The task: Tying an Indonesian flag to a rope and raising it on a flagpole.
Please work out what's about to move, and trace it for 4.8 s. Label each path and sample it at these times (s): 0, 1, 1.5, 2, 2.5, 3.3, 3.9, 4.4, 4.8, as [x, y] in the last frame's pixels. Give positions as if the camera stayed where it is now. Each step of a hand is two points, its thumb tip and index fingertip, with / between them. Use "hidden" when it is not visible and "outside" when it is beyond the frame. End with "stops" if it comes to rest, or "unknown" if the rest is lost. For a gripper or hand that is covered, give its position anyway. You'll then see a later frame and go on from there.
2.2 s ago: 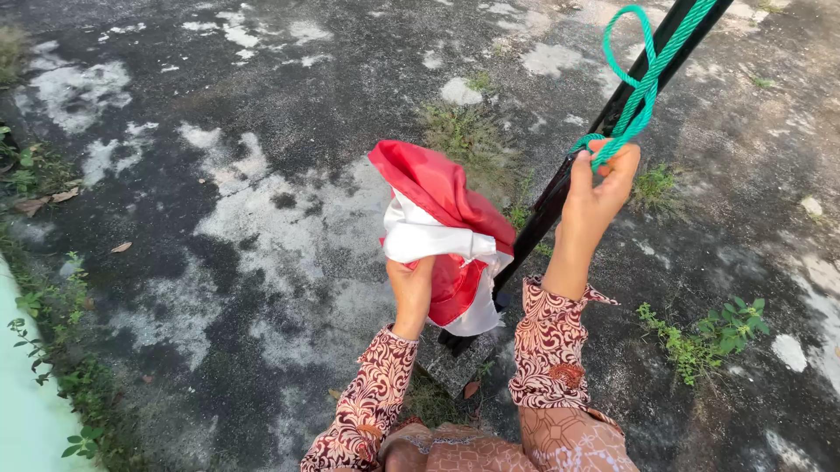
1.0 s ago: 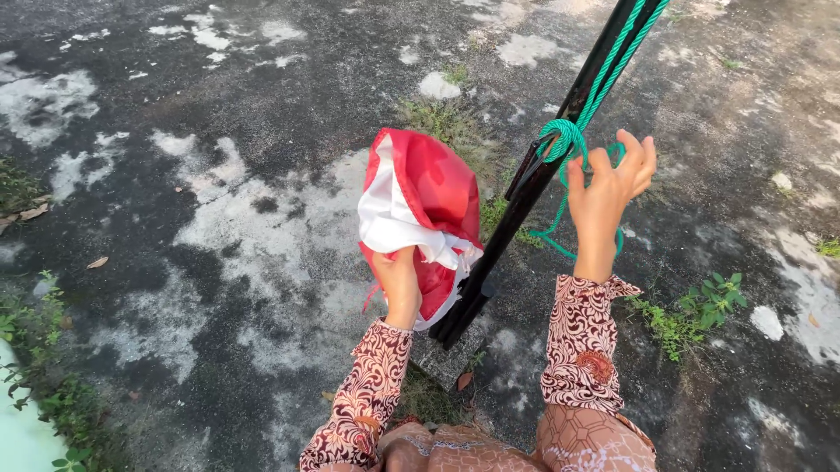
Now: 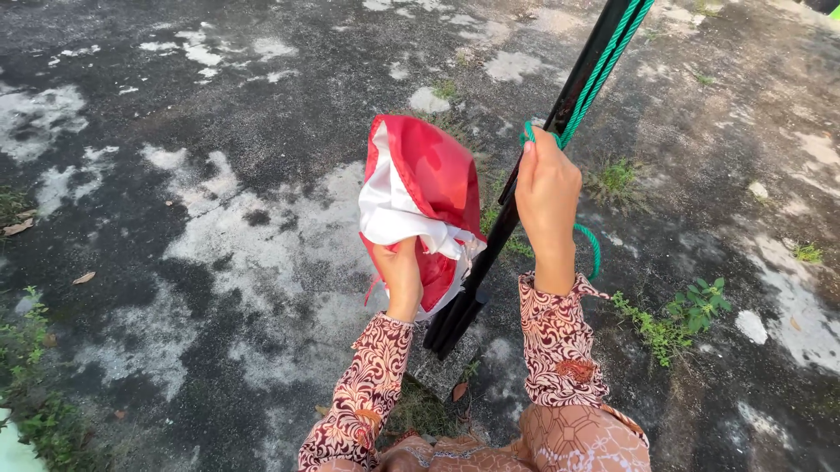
red and white Indonesian flag: [423, 210] [389, 208] [358, 211] [342, 213] [371, 205] [423, 221] [503, 288] [541, 266] [544, 307]
green rope: [558, 138] [544, 141] [579, 178] [520, 175] [548, 200] [564, 134] [617, 218] [648, 224] [635, 218]
left hand: [413, 225]/[408, 216] [390, 229]/[382, 224] [369, 230]/[365, 223] [354, 235]/[346, 228] [380, 238]/[370, 229] [425, 257]/[421, 246] [504, 270]/[501, 244] [528, 267]/[517, 238] [559, 247]/[583, 210]
right hand: [530, 142]/[529, 129] [540, 179]/[531, 141] [582, 219]/[582, 206] [421, 237]/[418, 228] [618, 113]/[656, 70] [583, 59]/[600, 28] [562, 290]/[562, 280] [618, 234]/[704, 206] [586, 253]/[605, 210]

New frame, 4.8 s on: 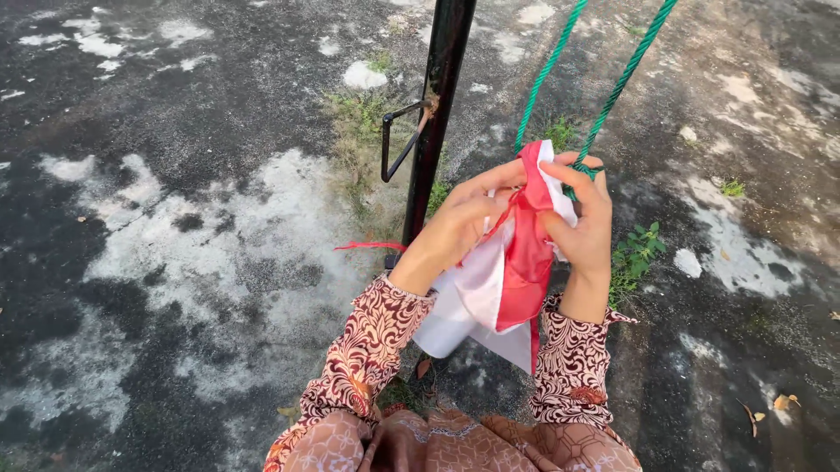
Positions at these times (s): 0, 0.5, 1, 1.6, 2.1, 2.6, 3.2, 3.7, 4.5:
red and white Indonesian flag: [505, 269] [510, 257] [482, 281] [481, 276] [485, 282] [486, 280] [505, 285] [510, 288] [492, 275]
green rope: [580, 168] [609, 174] [568, 202] [575, 213] [628, 196] [672, 191] [701, 159] [669, 191] [610, 217]
left hand: [512, 207]/[530, 167] [507, 191]/[525, 155] [533, 176]/[534, 168] [529, 183]/[536, 176] [497, 179]/[500, 179] [497, 188]/[501, 183] [560, 163]/[568, 158] [628, 162]/[623, 149] [659, 120]/[660, 116]
right hand: [538, 209]/[551, 164] [574, 204]/[563, 176] [542, 201]/[554, 174] [556, 220]/[552, 187] [588, 201]/[591, 206] [657, 185]/[656, 186] [688, 146]/[691, 147] [649, 157]/[658, 168] [638, 218]/[652, 191]

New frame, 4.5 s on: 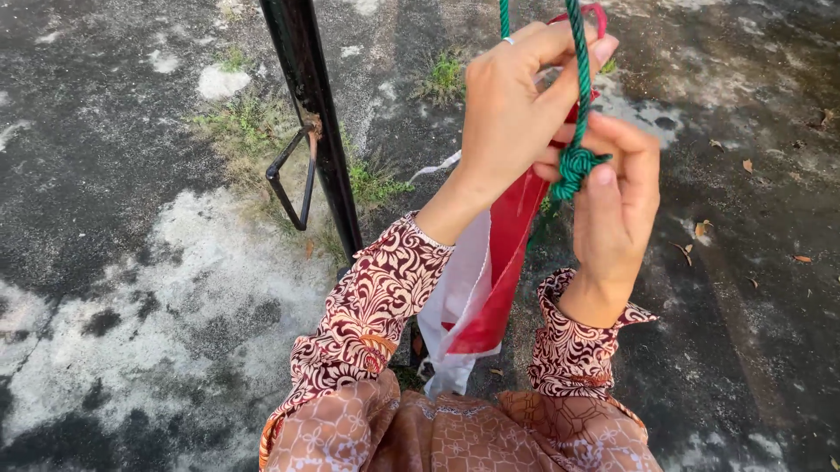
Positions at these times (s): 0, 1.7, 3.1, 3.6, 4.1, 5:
red and white Indonesian flag: [483, 269] [438, 240] [443, 244] [441, 245] [442, 254] [444, 285]
green rope: [575, 165] [495, 56] [515, 44] [511, 47] [522, 49] [597, 145]
left hand: [598, 50]/[595, 44] outside/[464, 10] outside outside outside [589, 74]/[646, 60]
right hand: [613, 164]/[613, 128] [483, 148]/[484, 148] outside outside outside [652, 34]/[628, 33]

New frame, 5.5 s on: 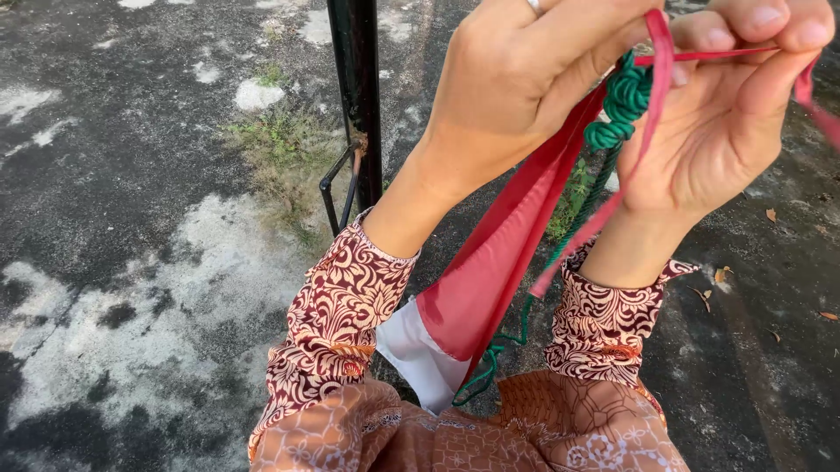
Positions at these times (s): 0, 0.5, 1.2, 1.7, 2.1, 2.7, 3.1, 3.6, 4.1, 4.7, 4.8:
red and white Indonesian flag: [483, 269] [464, 277] [459, 273] [461, 281] [468, 282] [470, 272] [484, 300] [493, 273] [485, 273] stops
green rope: [622, 102] [588, 126] [577, 120] [590, 116] [593, 114] [585, 105] [645, 136] [597, 130] [573, 126] [593, 118] [593, 121]
left hand: [632, 52]/[675, 1] [638, 46]/outside [596, 46]/[602, 27] [607, 42]/[629, 7] [627, 73]/[626, 31] [570, 61]/[559, 33] [606, 161]/[603, 144] [540, 133]/[542, 120] [530, 118]/[536, 117] [547, 132]/[540, 126] [556, 135]/[553, 119]
right hand: [723, 70]/[714, 63] [621, 75]/[661, 69] [654, 13]/[669, 17] [644, 49]/[643, 41] [652, 43]/[647, 57] [624, 18]/[643, 18] [697, 15]/[713, 18] [667, 39]/[678, 37] [632, 62]/[657, 57] [647, 79]/[638, 61] [653, 73]/[642, 74]

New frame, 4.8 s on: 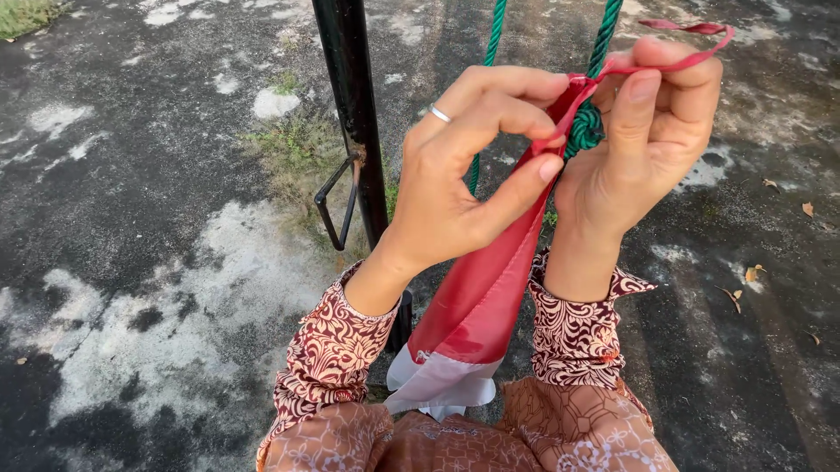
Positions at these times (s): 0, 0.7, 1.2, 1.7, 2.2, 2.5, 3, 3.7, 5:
red and white Indonesian flag: [479, 288] [468, 294] [460, 295] [461, 287] [459, 289] [457, 285] [460, 286] [481, 291] [532, 185]
green rope: [584, 128] [565, 127] [561, 35] [551, 113] [551, 116] [539, 120] [549, 133] [571, 135] [495, 75]
left hand: [545, 145]/[540, 130] [572, 111]/[597, 83] [541, 107]/[624, 46] [545, 93]/[550, 66] [545, 96]/[520, 90] [540, 94]/[513, 79] [555, 113]/[546, 75] [537, 127]/[532, 128] [458, 216]/[457, 204]
right hand: [645, 76]/[637, 77] [592, 107]/[611, 115] [564, 98]/[574, 107] [572, 57]/[609, 58] [568, 75]/[584, 73] [556, 86]/[572, 82] [564, 98]/[566, 99] [618, 81]/[620, 83] [539, 212]/[577, 160]

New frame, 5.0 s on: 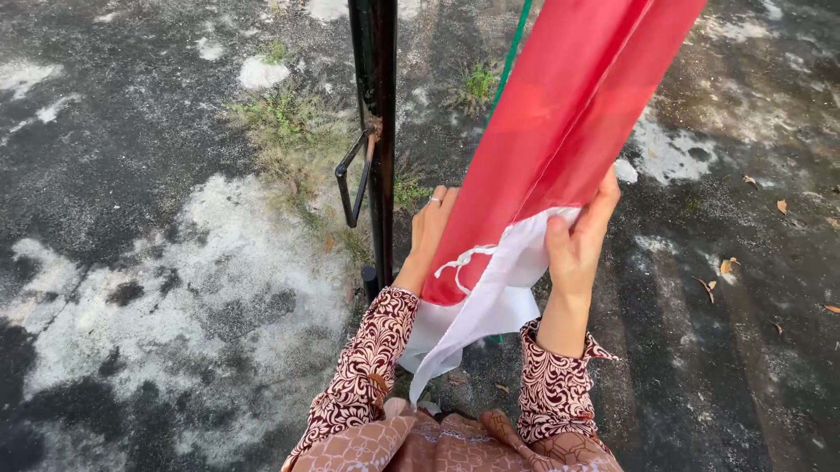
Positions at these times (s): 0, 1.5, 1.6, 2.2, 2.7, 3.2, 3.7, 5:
red and white Indonesian flag: [538, 177] [675, 163] [677, 171] [640, 202] [595, 163] [557, 167] [513, 174] [493, 180]
green rope: [512, 59] [512, 59] [415, 98] [548, 98] [603, 182] [632, 224] [616, 226] [578, 186]
left hand: [457, 204]/[456, 192] [618, 106]/[614, 53] [632, 124]/[628, 78] [582, 149]/[587, 91] [590, 202]/[600, 170] [618, 237]/[637, 180] [586, 218]/[608, 199] [512, 178]/[560, 157]
right hand: [550, 208]/[591, 155] [791, 145]/[834, 138] [765, 154]/[801, 150] [736, 112]/[800, 71] [627, 184]/[654, 155] [628, 230]/[666, 220] [617, 215]/[639, 209] [584, 168]/[588, 159]

